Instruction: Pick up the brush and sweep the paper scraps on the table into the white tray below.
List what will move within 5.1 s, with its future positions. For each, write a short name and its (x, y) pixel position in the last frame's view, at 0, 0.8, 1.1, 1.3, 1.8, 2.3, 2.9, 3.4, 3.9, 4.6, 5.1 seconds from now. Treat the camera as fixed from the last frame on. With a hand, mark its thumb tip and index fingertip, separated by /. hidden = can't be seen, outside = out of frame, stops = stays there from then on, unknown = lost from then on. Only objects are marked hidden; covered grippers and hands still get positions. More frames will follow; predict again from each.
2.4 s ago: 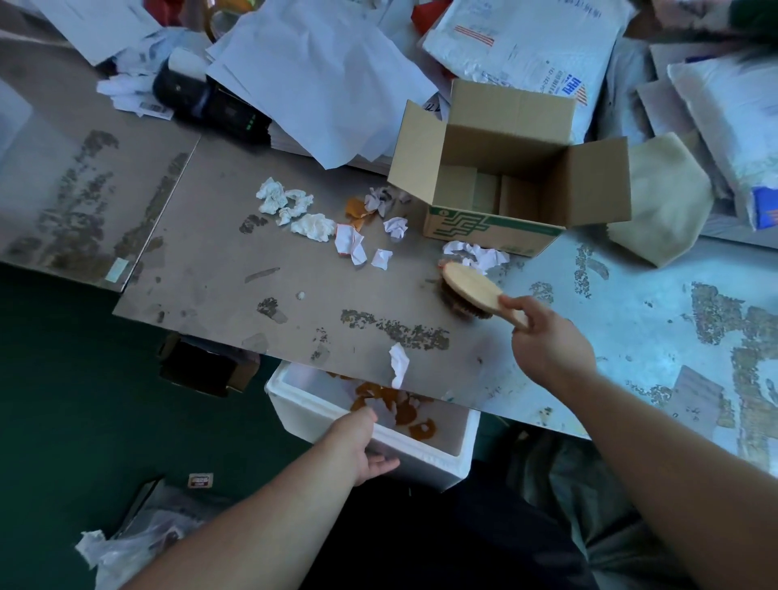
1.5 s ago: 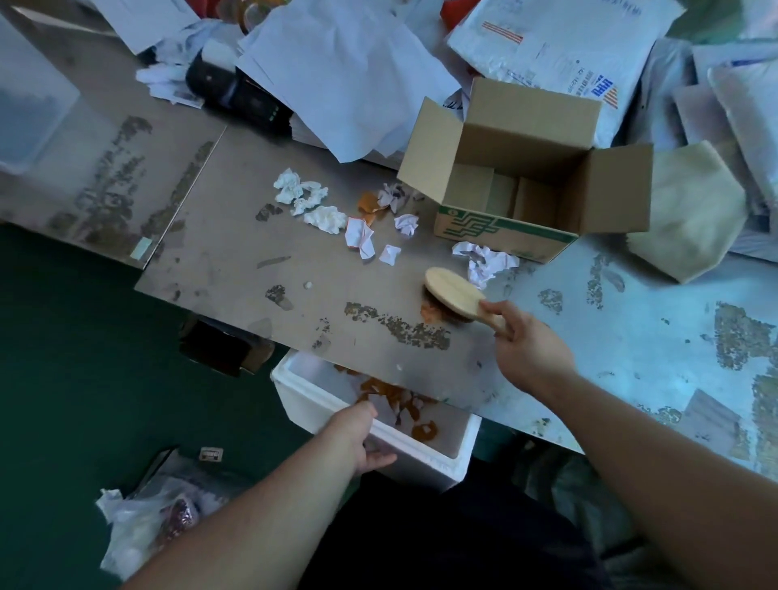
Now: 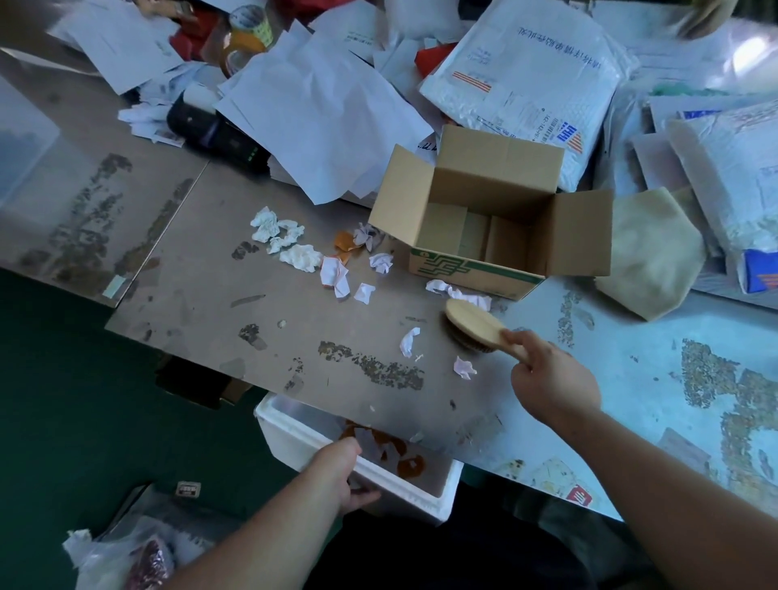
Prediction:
wooden brush: (483, 328) (480, 406) (434, 433) (455, 375) (407, 430) (430, 343) (462, 301) (430, 356) (450, 339) (396, 344) (376, 297)
white foam tray: (360, 456) (360, 455) (358, 457) (359, 458) (357, 454) (357, 455) (357, 454) (358, 454) (358, 454) (354, 456) (338, 456)
small square paper scrap: (365, 293) (365, 293) (365, 293) (365, 293) (365, 293) (365, 293) (365, 293) (365, 293) (365, 293) (365, 293) (354, 308)
twisted paper scrap: (441, 288) (441, 288) (441, 288) (441, 288) (441, 288) (441, 288) hidden hidden (408, 389) hidden hidden
narrow paper scrap: (410, 342) (410, 342) (410, 342) (410, 342) (410, 342) (394, 367) hidden hidden hidden hidden hidden
flat white paper scrap: (475, 300) (416, 371) (407, 381) (407, 381) hidden hidden hidden hidden hidden hidden hidden
left hand: (366, 455)/(360, 466) (367, 450)/(362, 455) (367, 449)/(363, 454) (367, 449)/(364, 458) (361, 452)/(360, 455) (361, 456)/(353, 462) (358, 455)/(352, 458) (359, 456)/(355, 462) (358, 457)/(354, 462) (348, 456)/(347, 460) (328, 454)/(331, 460)
right hand: (526, 363)/(503, 334) (522, 452)/(501, 418) (482, 469)/(456, 436) (493, 422)/(475, 388) (453, 454)/(430, 424) (475, 377)/(450, 351) (513, 343)/(490, 306) (489, 370)/(454, 355) (493, 375)/(467, 349) (439, 378)/(415, 351) (417, 325)/(394, 301)

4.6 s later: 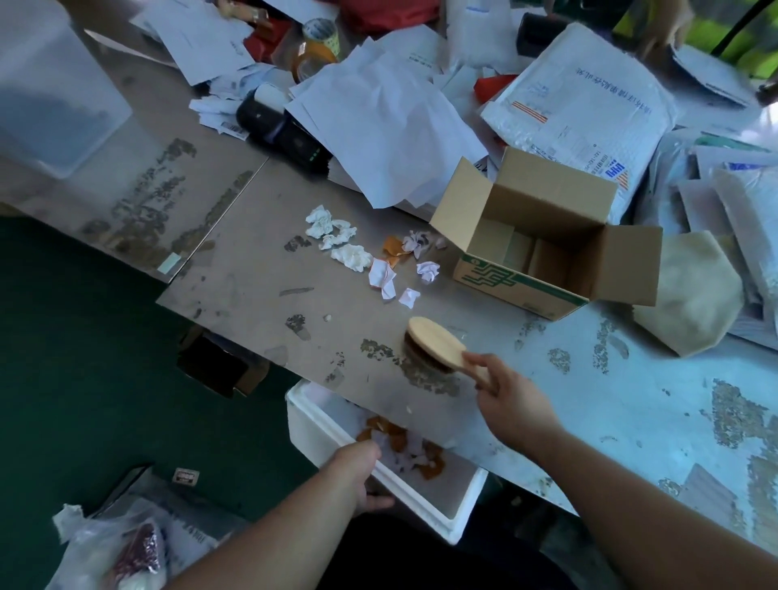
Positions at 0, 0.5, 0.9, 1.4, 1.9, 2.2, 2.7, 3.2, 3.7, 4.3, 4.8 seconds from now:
wooden brush: (444, 349) (428, 303) (401, 409) (403, 277) (380, 374) (396, 328) (359, 363) (437, 269) (392, 354) (388, 340) (369, 249)
white foam tray: (384, 456) (369, 453) (356, 444) (343, 432) (333, 424) (330, 432) (328, 436) (331, 433) (335, 428) (326, 424) (304, 414)
folded crumpled paper scrap: (382, 277) (382, 277) (382, 277) (380, 279) (360, 374) (358, 373) hidden hidden hidden hidden hidden
small square paper scrap: (408, 297) (400, 312) (381, 437) hidden hidden hidden hidden hidden hidden hidden hidden
crumpled paper ball: (428, 271) (428, 271) (428, 271) (428, 271) (428, 271) (428, 271) (428, 271) (397, 335) (362, 406) hidden hidden
left hand: (380, 455)/(376, 459) (360, 450)/(361, 457) (359, 442)/(358, 449) (336, 437)/(339, 443) (334, 426)/(333, 443) (327, 432)/(330, 445) (317, 438)/(316, 448) (328, 434)/(326, 448) (331, 432)/(337, 438) (319, 426)/(321, 430) (295, 411)/(296, 419)
right hand: (483, 387)/(462, 358) (466, 334)/(444, 309) (454, 414)/(421, 403) (444, 314)/(425, 283) (432, 381)/(400, 360) (432, 363)/(412, 335) (405, 393)/(378, 364) (462, 316)/(453, 278) (435, 388)/(413, 357) (421, 377)/(403, 349) (389, 290)/(382, 258)

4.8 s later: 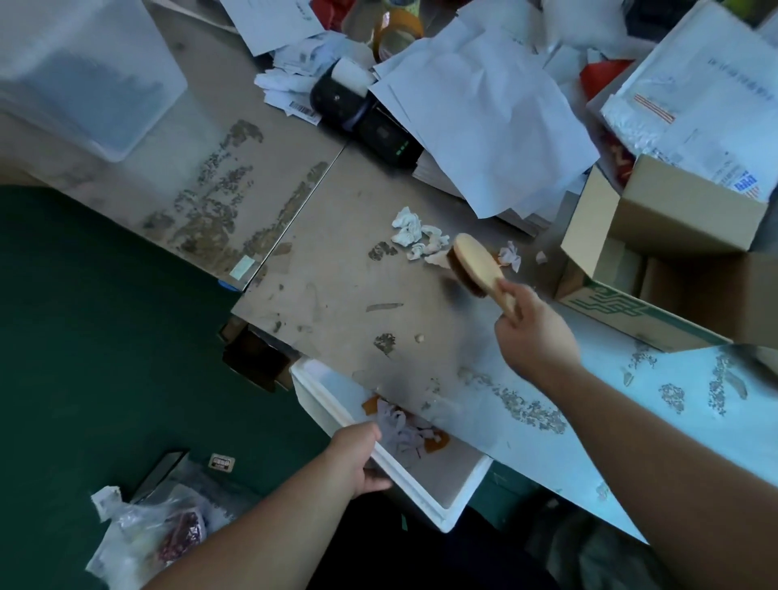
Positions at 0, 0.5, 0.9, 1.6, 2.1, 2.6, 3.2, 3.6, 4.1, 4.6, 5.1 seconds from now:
wooden brush: (483, 271) (437, 377) (456, 334) (455, 244) (444, 326) (429, 424) (436, 231) (431, 297) (440, 416) (506, 324) (496, 295)
long crumpled white tissue: (440, 258) (405, 356) (402, 373) (379, 406) (380, 405) hidden hidden hidden hidden hidden hidden
curled white tissue: (428, 242) (428, 242) (428, 242) (428, 242) (410, 317) (394, 430) hidden hidden hidden hidden hidden
crumpled white tissue wad: (406, 225) (406, 225) (406, 225) (406, 225) (406, 225) (406, 225) (406, 225) (405, 264) (388, 386) hidden hidden
crumpled greyish paper scrap: (509, 255) (509, 255) (509, 255) (509, 255) (509, 255) (509, 255) (509, 255) (509, 255) (509, 255) (509, 255) (500, 270)
orange scrap: (487, 265) (487, 265) (487, 265) (487, 265) (487, 265) (487, 265) (487, 265) (487, 265) (487, 265) (487, 265) (457, 327)
left hand: (382, 438)/(381, 444) (376, 428)/(371, 436) (378, 429)/(374, 436) (369, 441)/(367, 446) (372, 439)/(371, 444) (373, 435)/(370, 441) (372, 442)/(365, 443) (372, 442)/(364, 444) (379, 434)/(378, 441) (382, 435)/(376, 445) (382, 440)/(374, 449)
right hand: (507, 320)/(495, 282) (476, 428)/(454, 387) (488, 384)/(472, 345) (481, 296)/(475, 257) (475, 377)/(463, 340) (482, 475)/(455, 423) (469, 276)/(457, 240) (468, 335)/(452, 305) (489, 463)/(462, 418) (530, 385)/(524, 343) (540, 346)/(518, 306)

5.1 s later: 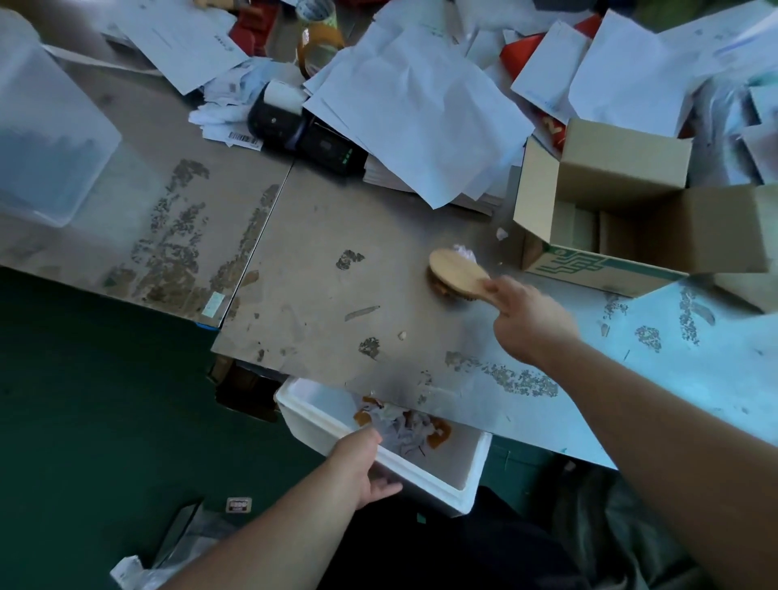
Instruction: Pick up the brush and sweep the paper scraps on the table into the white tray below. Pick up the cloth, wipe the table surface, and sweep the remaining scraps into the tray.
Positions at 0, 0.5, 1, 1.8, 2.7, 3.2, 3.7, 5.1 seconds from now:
wooden brush: (463, 277) (455, 365) (462, 344) (496, 253) (445, 399) (515, 396) (540, 475) (758, 415)
white foam tray: (383, 442) (385, 441) (385, 441) (386, 440) (385, 437) (410, 449) (449, 463) (494, 472)
crumpled greyish paper scrap: (464, 253) (444, 303) (422, 354) hidden hidden hidden hidden hidden
orange scrap: (433, 316) (416, 390) (431, 379) hidden hidden hidden hidden hidden
left hand: (386, 442)/(381, 452) (390, 439)/(385, 451) (389, 441)/(382, 451) (390, 439)/(387, 450) (392, 433)/(395, 442) (416, 446)/(412, 455) (460, 467)/(455, 479) (502, 482)/(502, 492)
right hand: (514, 316)/(487, 283) (512, 402)/(479, 367) (513, 379)/(483, 350) (519, 306)/(511, 268) (499, 438)/(470, 401) (547, 465)/(543, 444) (619, 520)/(597, 501) (776, 464)/(765, 457)

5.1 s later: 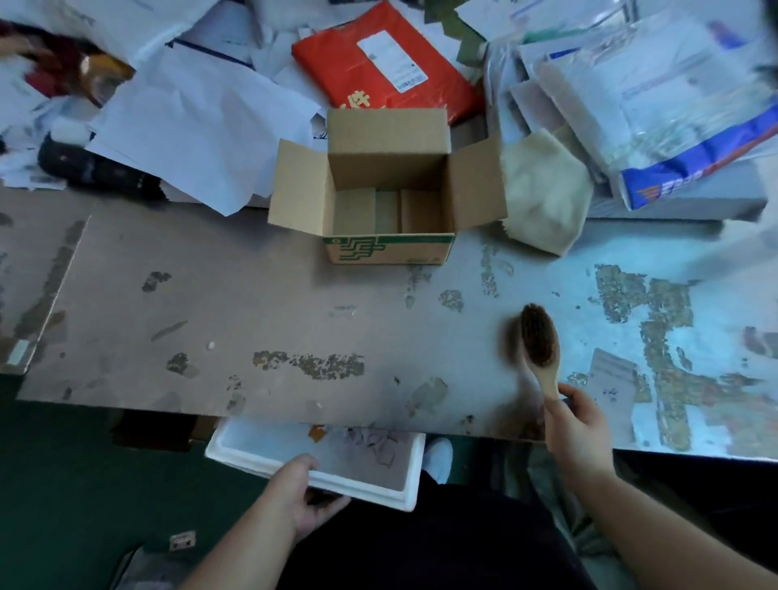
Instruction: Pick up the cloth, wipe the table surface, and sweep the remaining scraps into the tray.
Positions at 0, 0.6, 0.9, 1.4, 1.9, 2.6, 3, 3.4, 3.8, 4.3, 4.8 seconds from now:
white foam tray: (319, 459) (335, 453) (342, 456) (343, 456) (333, 461) (333, 467) (322, 468) (320, 467) (299, 465) stops
pale yellow cloth: (546, 192) (546, 192) (543, 190) (602, 186) (460, 346) (420, 332) (359, 406) (408, 388) (449, 336) (348, 346) (309, 416)
left hand: (327, 467)/(325, 476) (347, 464)/(346, 475) (353, 459)/(356, 472) (353, 458)/(358, 475) (337, 465)/(339, 481) (328, 475)/(332, 483) (328, 474)/(331, 486) (325, 473)/(327, 484) (293, 474)/(298, 481) (285, 475)/(292, 476) (303, 471)/(315, 477)
right hand: (551, 396)/(547, 392) (579, 264)/(591, 261) (552, 199)/(560, 213) (588, 185)/(612, 152) (455, 328)/(463, 301) (392, 307)/(406, 281) (341, 394)/(345, 361) (438, 368)/(413, 381) (442, 323)/(465, 306) (325, 348)/(334, 317) (319, 417)/(319, 398)

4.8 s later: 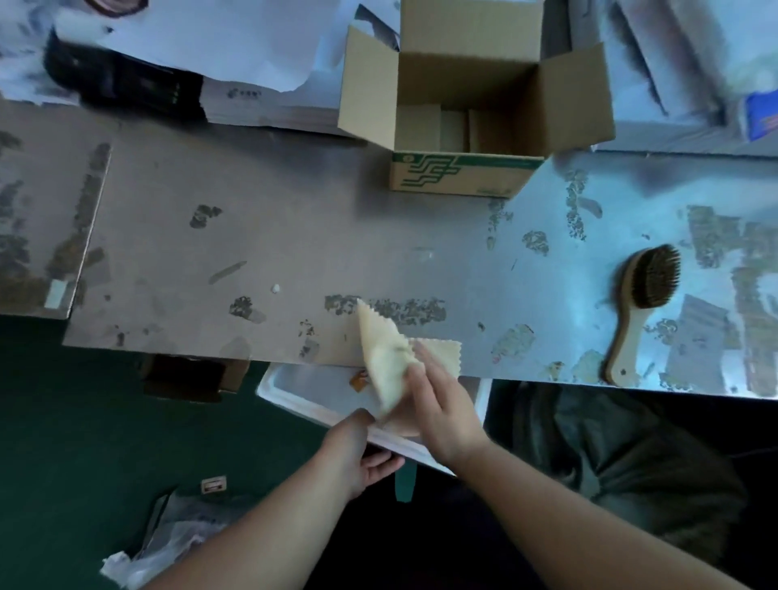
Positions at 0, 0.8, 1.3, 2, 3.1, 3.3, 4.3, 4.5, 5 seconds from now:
white foam tray: (371, 408) (332, 409) (321, 403) (314, 407) (298, 399) (298, 397) (302, 408) stops
pale yellow cloth: (401, 362) (485, 270) (336, 288) (425, 316) (291, 191) (253, 233) (542, 286) (479, 300) (356, 233)
left hand: (379, 418)/(390, 424) (329, 418)/(333, 422) (312, 411)/(317, 413) (312, 409)/(313, 418) (269, 407)/(278, 406) (271, 404)/(278, 406) (299, 420)/(301, 432) (298, 421)/(298, 430) (275, 424)/(282, 426)
right hand: (416, 363)/(406, 344) (457, 269)/(481, 244) (310, 305)/(306, 273) (480, 296)/(457, 285) (254, 196)/(255, 173) (223, 259)/(217, 239) (547, 288)/(511, 307) (464, 290)/(465, 278) (322, 234)/(357, 204)

